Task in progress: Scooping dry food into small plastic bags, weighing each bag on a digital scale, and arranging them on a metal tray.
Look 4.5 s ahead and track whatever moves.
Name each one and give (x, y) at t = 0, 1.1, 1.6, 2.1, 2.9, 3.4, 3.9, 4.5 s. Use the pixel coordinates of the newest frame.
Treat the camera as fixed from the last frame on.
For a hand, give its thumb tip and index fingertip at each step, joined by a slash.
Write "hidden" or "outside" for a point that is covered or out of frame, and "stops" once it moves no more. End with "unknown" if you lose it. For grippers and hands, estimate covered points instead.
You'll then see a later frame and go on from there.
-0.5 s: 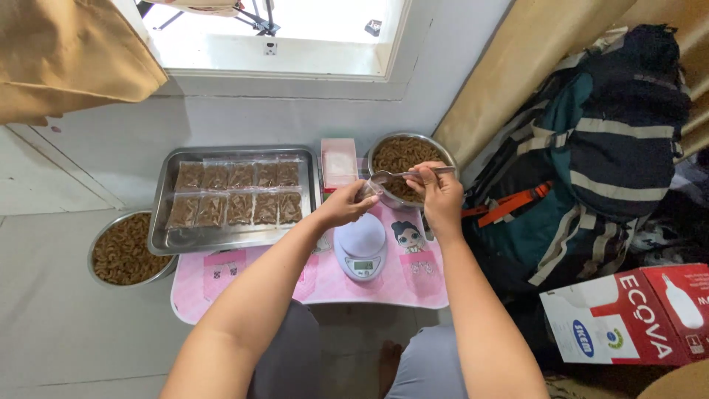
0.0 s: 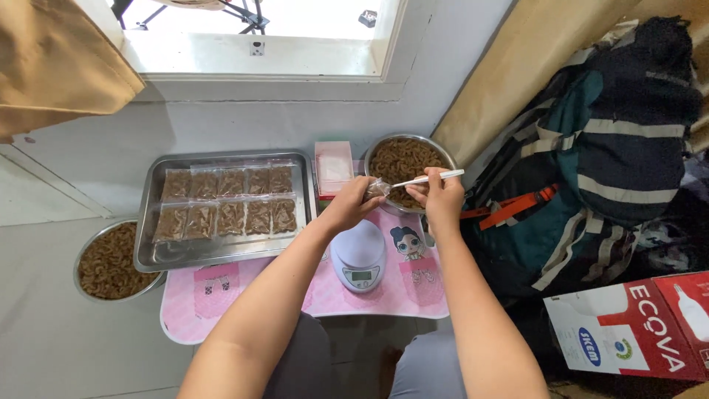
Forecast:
metal spoon: (419, 181) (457, 175) (466, 186) (475, 189) (471, 190) (458, 183) (419, 178) (409, 179)
small clear plastic bag of dry food: (377, 190) (374, 208) (364, 235) (353, 237) (353, 237) (370, 233) (374, 200) (372, 194)
left hand: (385, 199)/(381, 182) (381, 221)/(373, 209) (367, 247)/(367, 219) (320, 196)/(315, 177) (345, 231)/(348, 215) (375, 242)/(368, 220) (385, 208)/(376, 197) (385, 204)/(376, 182)
right hand: (434, 171)/(425, 172) (476, 170)/(467, 169) (487, 178)/(477, 178) (496, 182)/(486, 181) (492, 182)/(482, 182) (479, 174)/(469, 175) (436, 168)/(426, 173) (419, 166)/(409, 174)

